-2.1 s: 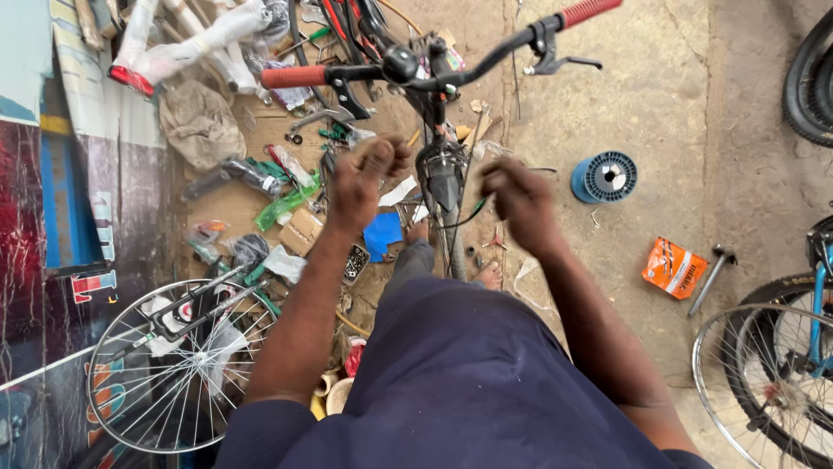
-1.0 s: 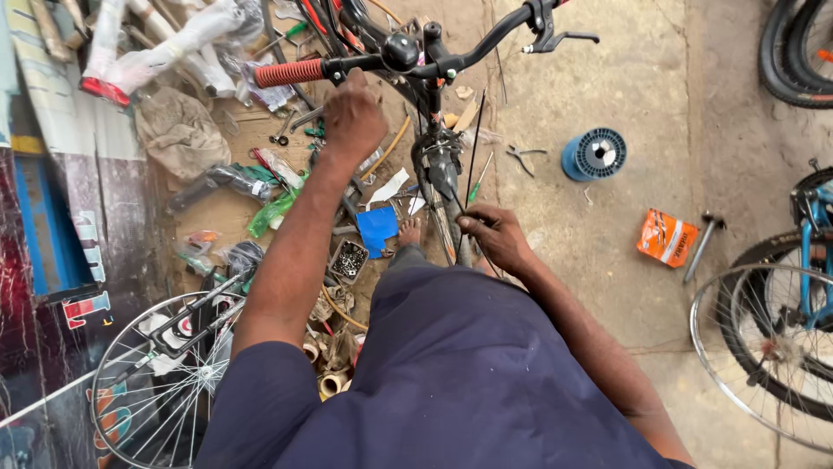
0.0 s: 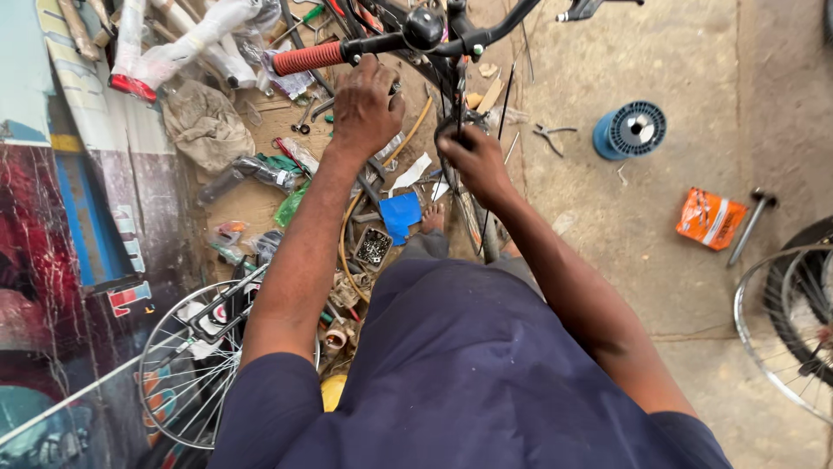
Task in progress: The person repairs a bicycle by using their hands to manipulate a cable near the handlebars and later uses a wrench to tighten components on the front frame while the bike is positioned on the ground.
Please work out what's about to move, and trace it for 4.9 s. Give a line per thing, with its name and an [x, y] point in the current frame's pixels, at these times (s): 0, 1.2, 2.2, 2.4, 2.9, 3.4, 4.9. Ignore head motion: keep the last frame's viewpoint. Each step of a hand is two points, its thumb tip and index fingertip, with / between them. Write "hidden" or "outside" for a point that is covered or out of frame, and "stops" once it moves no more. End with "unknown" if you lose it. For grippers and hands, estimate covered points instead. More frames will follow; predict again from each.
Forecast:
thin silver brake cable: hidden hidden hidden hidden [433, 172] [410, 176] [382, 114]
short black cable housing: hidden [445, 67] [448, 144] hidden hidden hidden hidden
left hand: [397, 96]/[391, 77] [399, 99]/[391, 76] [419, 137]/[416, 122] [428, 163]/[427, 161] [436, 188]/[432, 187] [408, 181]/[401, 179] [361, 90]/[366, 96]
right hand: [442, 143]/[443, 149] [404, 77]/[402, 83] [420, 155]/[419, 166] [416, 203]/[412, 200] [435, 181]/[426, 169] [414, 187]/[417, 190] [386, 134]/[381, 128]

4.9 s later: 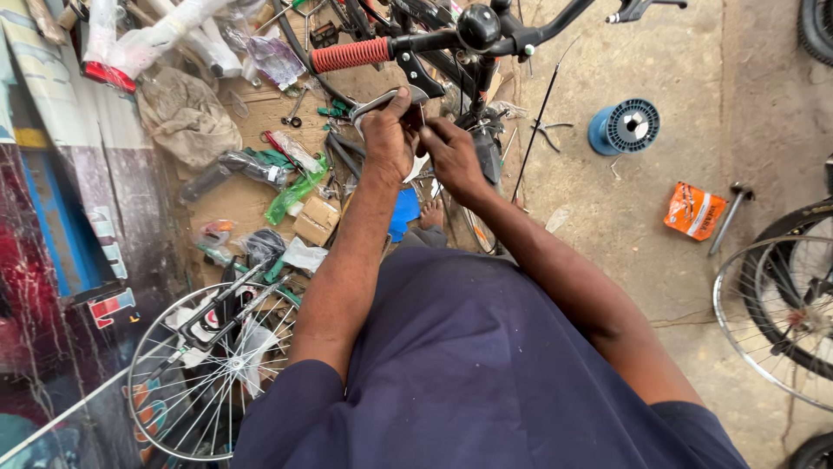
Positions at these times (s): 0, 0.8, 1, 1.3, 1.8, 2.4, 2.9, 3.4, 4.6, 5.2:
black bicycle with red grips: [479, 73] [480, 73] [487, 72] [492, 61] [518, 60] [552, 118] [551, 122] [553, 124] [541, 108] [546, 92]
thin silver brake cable: [423, 117] [421, 117] [420, 117] [462, 89] [478, 86] [490, 80] [478, 85] [481, 89] [465, 75] [466, 75]
left hand: [402, 92]/[406, 98] [403, 92]/[405, 95] [404, 88]/[403, 92] [416, 94]/[416, 97] [468, 74]/[459, 73] [471, 79]/[475, 74] [466, 76]/[467, 81] [476, 74]/[473, 79] [400, 125]/[406, 32] [460, 92]/[462, 70]
right hand: [427, 138]/[420, 131] [428, 117]/[419, 110] [426, 123]/[420, 118] [470, 93]/[470, 96] [488, 87]/[490, 84] [504, 82]/[516, 77] [492, 84]/[496, 78] [493, 88]/[498, 86] [473, 69]/[478, 63] [474, 68]/[480, 71]

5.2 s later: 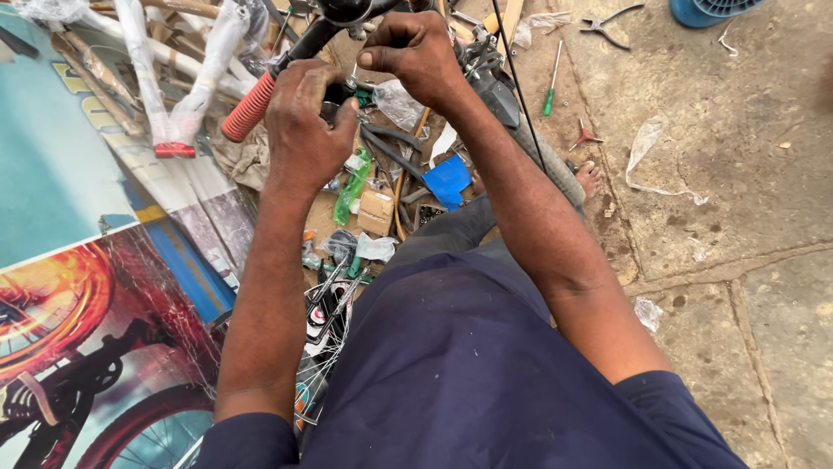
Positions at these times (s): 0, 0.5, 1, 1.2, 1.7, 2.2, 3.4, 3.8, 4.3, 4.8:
black bicycle with red grips: [462, 46] [401, 8] [387, 4] [388, 5] [378, 6] [386, 6] [351, 33] [344, 31] [337, 28] [352, 27]
thin silver brake cable: [355, 69] [361, 77] [365, 77] [367, 78] [365, 61] [376, 55] [356, 78] [355, 82] [358, 77] [359, 73]
left hand: [347, 96]/[337, 71] [364, 91]/[346, 80] [369, 93]/[342, 67] [348, 91]/[344, 81] [364, 68]/[350, 58] [374, 73]/[365, 61] [329, 88]/[322, 60] [325, 87]/[323, 62] [325, 87]/[319, 67] [330, 83]/[329, 63]
right hand: [359, 58]/[373, 55] [370, 63]/[375, 66] [366, 60]/[379, 60] [368, 60]/[377, 57] [372, 54]/[380, 58] [371, 51]/[380, 52] [362, 62]/[385, 64] [361, 69]/[376, 71] [373, 61]/[380, 61] [365, 55]/[392, 70]

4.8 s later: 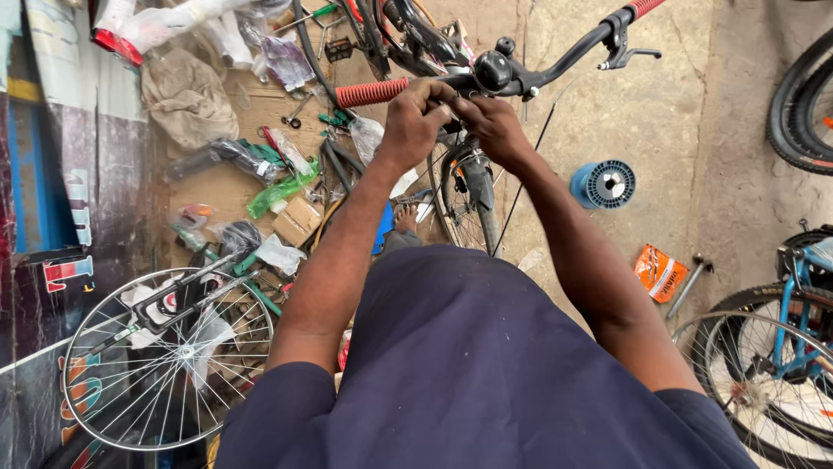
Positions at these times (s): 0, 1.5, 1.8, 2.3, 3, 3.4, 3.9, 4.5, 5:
left hand: [444, 110]/[448, 98] [446, 113]/[449, 101] [456, 123]/[456, 121] [461, 123]/[457, 122] [446, 126]/[456, 95] [454, 132]/[455, 114] [390, 136]/[391, 68] [466, 122]/[460, 119] [461, 123]/[461, 116]
right hand: [461, 106]/[467, 125] [466, 104]/[466, 119] [467, 116]/[468, 120] [464, 113]/[466, 126] [455, 106]/[459, 115] [476, 117]/[477, 118] [476, 109]/[480, 113] stops

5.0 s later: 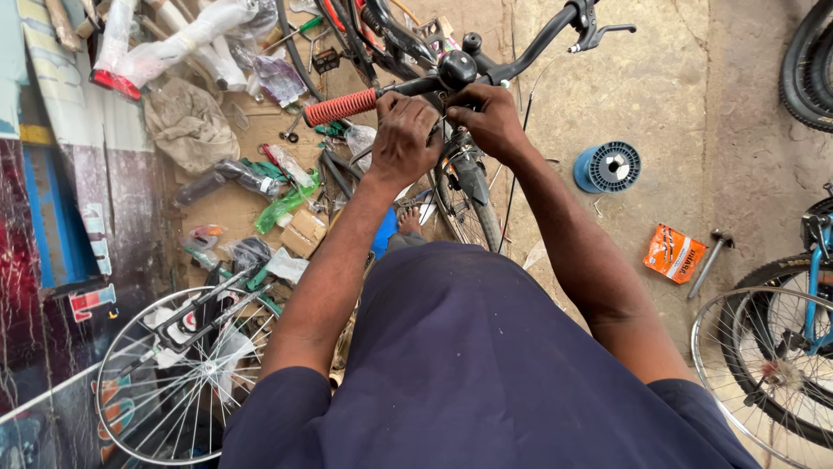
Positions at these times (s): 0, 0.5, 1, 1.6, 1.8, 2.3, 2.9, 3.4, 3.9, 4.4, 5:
black bicycle with red grips: [456, 86] [454, 88] [461, 184] stops
thin silver brake cable: [444, 115] [444, 117] [463, 132] [482, 164] [487, 165] [504, 153] [605, 269] [594, 275] [552, 271] hidden hidden
small dark metal wrench: hidden hidden [489, 165] hidden hidden hidden [598, 372] [592, 388] hidden hidden hidden
left hand: [435, 127]/[434, 120] [440, 123]/[435, 123] [446, 184]/[443, 160] [424, 187]/[421, 187] [424, 209]/[421, 205] [417, 267]/[413, 264] [486, 320]/[495, 284] [496, 304]/[487, 294] [558, 316]/[564, 311] [546, 344]/[539, 338] [530, 396]/[510, 389]
right hand: [451, 113]/[450, 110] [452, 115]/[451, 112] [467, 132]/[461, 126] [498, 188]/[497, 186] [549, 258]/[547, 257] [570, 297]/[567, 298] [603, 327]/[591, 329] [584, 365]/[577, 359] [580, 378]/[575, 371] [679, 353]/[680, 353] [617, 361]/[617, 364]

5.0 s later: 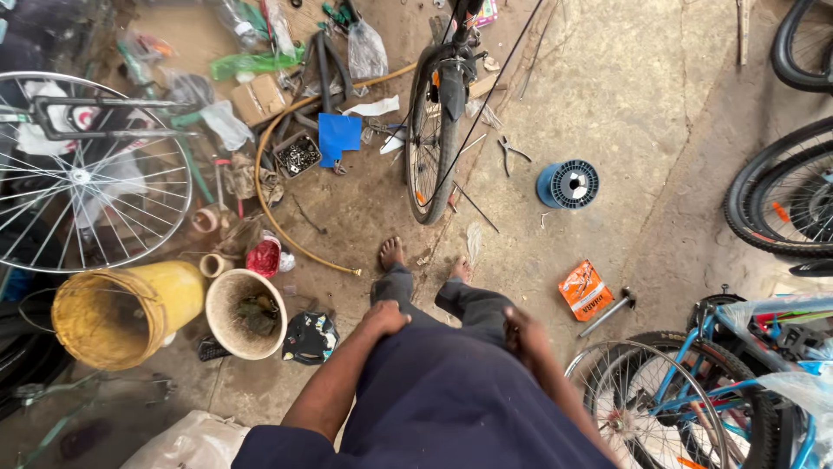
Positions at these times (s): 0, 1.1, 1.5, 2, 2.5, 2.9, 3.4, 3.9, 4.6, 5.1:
thin silver brake cable: hidden hidden hidden outside outside outside outside [522, 83] outside outside
short black cable housing: [476, 208] [463, 186] [469, 229] [483, 325] [507, 245] [417, 161] [468, 112] [527, 57] [601, 80] [551, 137]
small dark metal wrench: hidden hidden hidden [493, 353] [539, 270] [516, 219] [550, 177] [577, 142] outside outside
left hand: [409, 318]/[394, 308] [378, 306]/[365, 294] [397, 327]/[378, 307] [450, 248]/[454, 260] [482, 232]/[481, 245] [388, 117]/[399, 129] [397, 144]/[389, 132] [505, 110]/[503, 88] [629, 71]/[629, 53] [613, 100]/[614, 76]
right hand: [505, 311]/[503, 316] [480, 222]/[482, 215] [459, 269]/[459, 271] [495, 363]/[499, 355] [537, 286]/[534, 278] [520, 232]/[513, 224] outside [574, 142]/[571, 147] outside outside

